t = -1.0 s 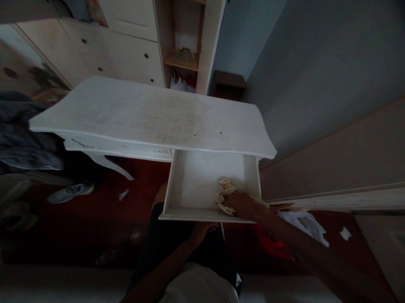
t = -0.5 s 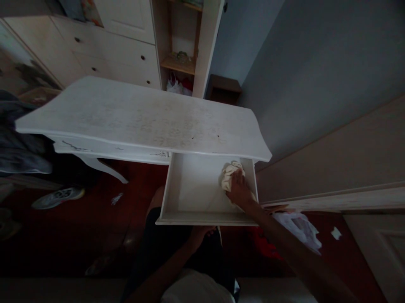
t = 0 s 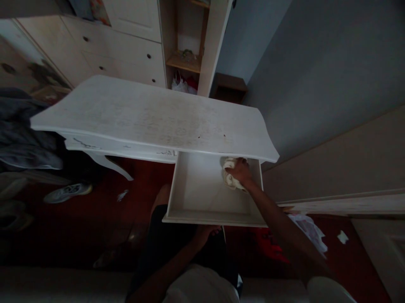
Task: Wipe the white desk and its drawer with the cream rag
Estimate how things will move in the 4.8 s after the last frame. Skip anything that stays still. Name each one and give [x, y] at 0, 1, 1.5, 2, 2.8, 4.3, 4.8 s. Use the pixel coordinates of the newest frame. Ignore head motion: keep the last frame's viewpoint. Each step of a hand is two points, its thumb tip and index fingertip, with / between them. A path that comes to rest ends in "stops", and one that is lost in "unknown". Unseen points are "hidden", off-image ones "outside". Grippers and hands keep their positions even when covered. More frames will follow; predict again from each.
cream rag: [232, 173] [196, 200] [212, 203] [227, 205] [232, 171] [191, 172] [170, 214]
right hand: [226, 169]/[237, 159] [182, 213]/[180, 214] unknown

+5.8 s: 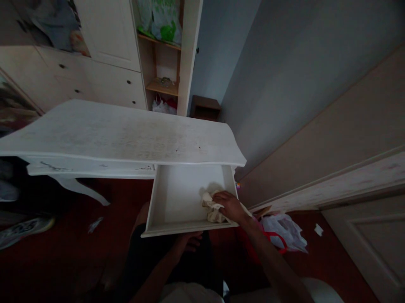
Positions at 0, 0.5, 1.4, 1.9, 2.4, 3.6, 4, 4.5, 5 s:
cream rag: [215, 208] [208, 187] [206, 187] [209, 197] hidden [199, 176] [211, 136] [207, 146] [214, 149]
right hand: [220, 207]/[210, 201] [213, 183]/[205, 179] [207, 186]/[205, 178] [209, 200]/[209, 186] unknown

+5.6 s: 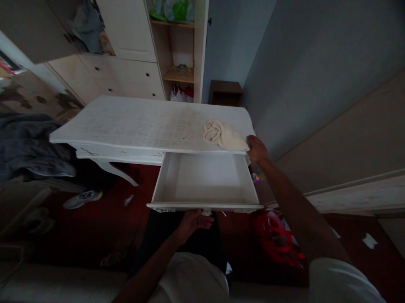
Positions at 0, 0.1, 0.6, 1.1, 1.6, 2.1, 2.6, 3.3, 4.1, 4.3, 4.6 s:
cream rag: [224, 136] [224, 136] [224, 136] [224, 136] [224, 136] [224, 136] [224, 136] [206, 138] [172, 164] [178, 165] [198, 169]
white desk drawer: [205, 183] [205, 182] [203, 172] [206, 161] [206, 159] stops
left hand: [201, 210]/[205, 216] [202, 208]/[205, 214] [200, 186]/[204, 190] [201, 166]/[204, 168] [203, 158]/[203, 158] [201, 158]/[203, 160] [150, 130]/[152, 128] stops
right hand: [245, 143]/[245, 137] [245, 143]/[245, 137] [245, 143]/[246, 138] [246, 143]/[245, 137] [246, 143]/[245, 137] [246, 143]/[245, 138] [248, 128]/[245, 132] [207, 139]/[211, 129] [174, 164]/[167, 157] [182, 167]/[175, 159] [202, 173]/[198, 163]

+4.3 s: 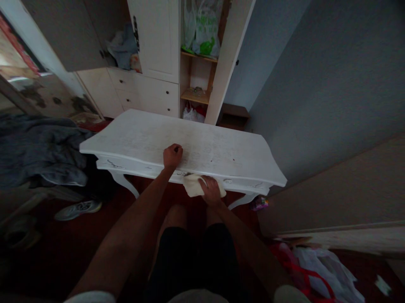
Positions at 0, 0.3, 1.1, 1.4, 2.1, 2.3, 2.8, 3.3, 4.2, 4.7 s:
cream rag: [199, 186] [218, 191] [223, 186] [201, 186] [213, 191] [222, 194] [235, 173] [253, 146] [216, 155] [219, 157]
left hand: [180, 148]/[182, 148] [179, 148]/[182, 148] [180, 148]/[182, 147] [180, 148]/[182, 148] [180, 148]/[182, 148] [180, 148]/[182, 148] [180, 148]/[182, 148] [179, 148]/[182, 148] [182, 149]/[183, 147] [224, 160]/[215, 141]
right hand: [204, 189]/[198, 180] [223, 197]/[220, 186] [225, 186]/[231, 180] [203, 186]/[205, 177] [215, 196]/[214, 184] [225, 200]/[223, 189] unknown

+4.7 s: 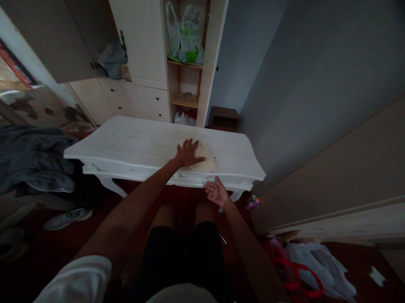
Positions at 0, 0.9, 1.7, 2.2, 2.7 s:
white desk drawer: [211, 179] hidden [211, 205] [212, 209] [211, 211]
left hand: [204, 159]/[197, 142] [200, 159]/[194, 146] [199, 158]/[194, 147] stops

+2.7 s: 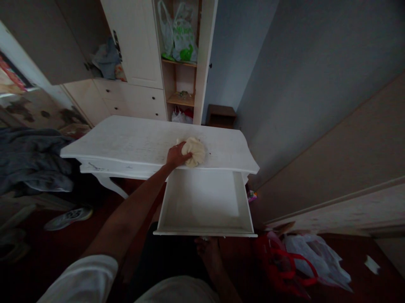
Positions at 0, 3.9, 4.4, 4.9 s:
cream rag: [194, 151] hidden [237, 199] hidden

